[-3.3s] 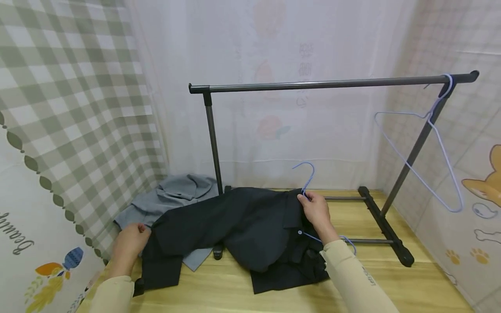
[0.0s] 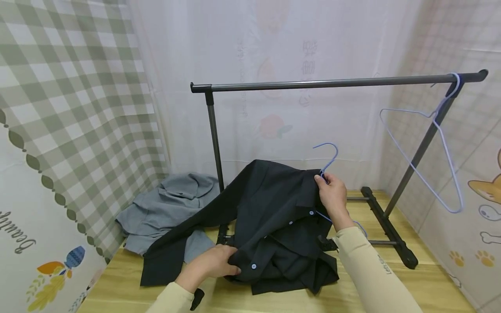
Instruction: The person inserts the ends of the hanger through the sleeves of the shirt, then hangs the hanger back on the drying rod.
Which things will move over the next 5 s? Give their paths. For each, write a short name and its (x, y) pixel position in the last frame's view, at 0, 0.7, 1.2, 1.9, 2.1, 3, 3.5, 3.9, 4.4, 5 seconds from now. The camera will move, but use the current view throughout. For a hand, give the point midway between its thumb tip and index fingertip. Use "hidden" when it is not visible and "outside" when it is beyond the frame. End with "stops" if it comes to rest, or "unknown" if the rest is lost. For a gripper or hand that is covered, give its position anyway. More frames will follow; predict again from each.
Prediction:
black button-up shirt: (274, 222) (270, 237) (270, 240) (263, 245) (258, 247) (260, 253) (260, 253) (258, 251) stops
blue wire hanger: (322, 175) (305, 184) (295, 189) (291, 191) (279, 195) (272, 199) (269, 199) (260, 196) (251, 195) (240, 192)
left hand: (246, 263) (261, 283) (265, 259) (218, 237) unknown
right hand: (325, 175) (308, 186) (298, 194) (293, 196) (282, 202) (274, 205) (274, 204) (285, 208) (298, 210) (303, 224)

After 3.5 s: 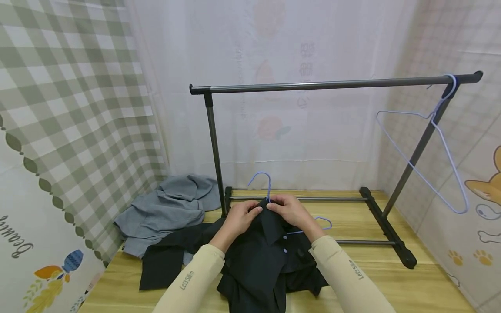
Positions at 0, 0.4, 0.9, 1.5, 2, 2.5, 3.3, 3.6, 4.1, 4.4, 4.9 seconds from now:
blue wire hanger: (268, 200) (259, 197) (250, 196) (240, 193) (235, 193) (236, 191) (250, 193) (249, 190) (248, 189) (248, 189) (240, 191)
left hand: (267, 209) (257, 206) (249, 204) (239, 202) (234, 202) (234, 197) (245, 199) (247, 199) (250, 201) (247, 201) (239, 198)
right hand: (273, 205) (284, 209) (298, 211) (302, 225) (311, 210) (312, 208) (300, 205) (272, 215) (249, 236) (267, 245) (301, 201)

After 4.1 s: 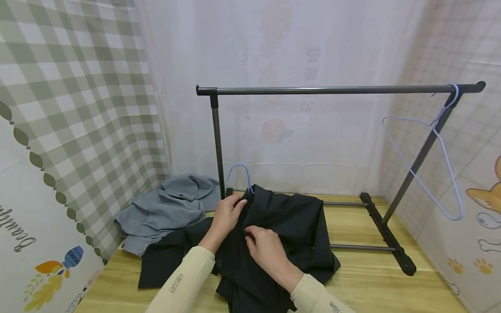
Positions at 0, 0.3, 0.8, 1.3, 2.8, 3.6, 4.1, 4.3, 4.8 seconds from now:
black button-up shirt: (252, 256) (255, 251) (260, 249) (260, 252) (262, 258) (263, 256) (264, 250) (265, 250) (265, 255)
blue wire hanger: (250, 190) (250, 191) (242, 192) (241, 198) (267, 202) (259, 199) (243, 191) (237, 191) (251, 198)
left hand: (252, 203) (249, 202) (241, 199) (239, 207) (252, 213) (251, 208) (236, 203) (232, 203) (244, 208)
right hand: (250, 237) (268, 247) (302, 204) (312, 207) (294, 211) (299, 210) (320, 220) (329, 224) (320, 211)

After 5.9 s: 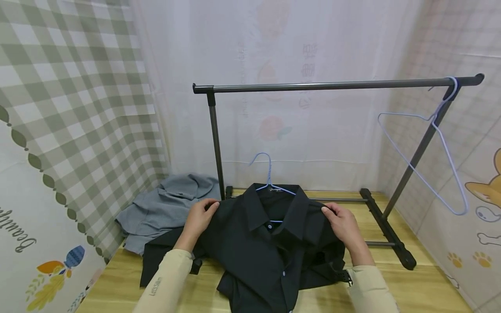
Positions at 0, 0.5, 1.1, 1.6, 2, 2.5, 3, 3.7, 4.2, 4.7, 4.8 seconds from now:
black button-up shirt: (268, 248) (274, 238) (280, 233) (284, 228) (286, 223) (288, 221) (288, 221) (284, 221) stops
blue wire hanger: (269, 184) (286, 173) (295, 167) (304, 160) (307, 154) (310, 152) (307, 152) (310, 150) (306, 150) stops
left hand: (222, 203) (214, 209) (217, 211) (220, 213) (223, 214) (241, 242) (249, 249) (214, 239) (251, 255) (245, 238) (260, 252)
right hand: (328, 208) (341, 204) (352, 200) (359, 196) (360, 193) (362, 192) (361, 191) (362, 188) (359, 188) stops

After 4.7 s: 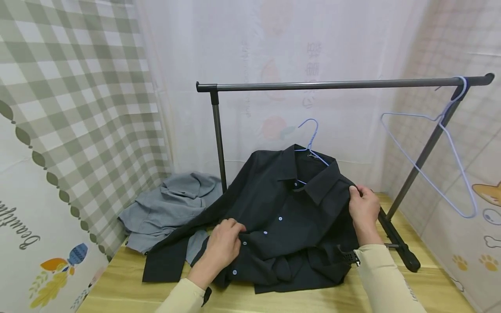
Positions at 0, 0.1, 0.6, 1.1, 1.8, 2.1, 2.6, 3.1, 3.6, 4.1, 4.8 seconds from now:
left hand: (247, 238) (262, 252) (267, 267) (261, 248) (277, 297) (268, 273) (230, 267) unknown

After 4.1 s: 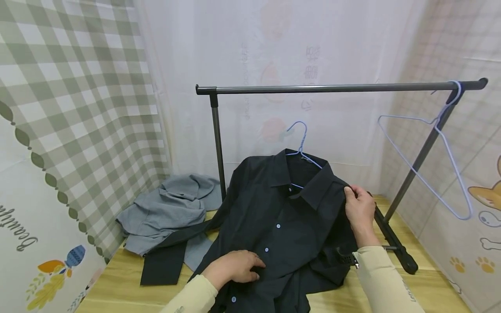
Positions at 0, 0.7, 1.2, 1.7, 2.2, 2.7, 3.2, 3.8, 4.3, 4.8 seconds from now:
black button-up shirt: (282, 230) (281, 229) (287, 224) (285, 225) (287, 224) (287, 225) (292, 229) (293, 233) stops
blue wire hanger: (301, 152) (302, 150) (310, 146) (308, 145) (310, 145) (309, 146) (310, 150) (315, 160) (316, 165) (318, 165)
left hand: (265, 272) (213, 236) (246, 245) (255, 284) (255, 260) (231, 262) (272, 271) (265, 273) (269, 281) (253, 258)
right hand: (355, 187) (356, 186) (362, 185) (361, 185) (363, 186) (362, 187) (362, 191) (362, 203) (362, 208) (364, 210)

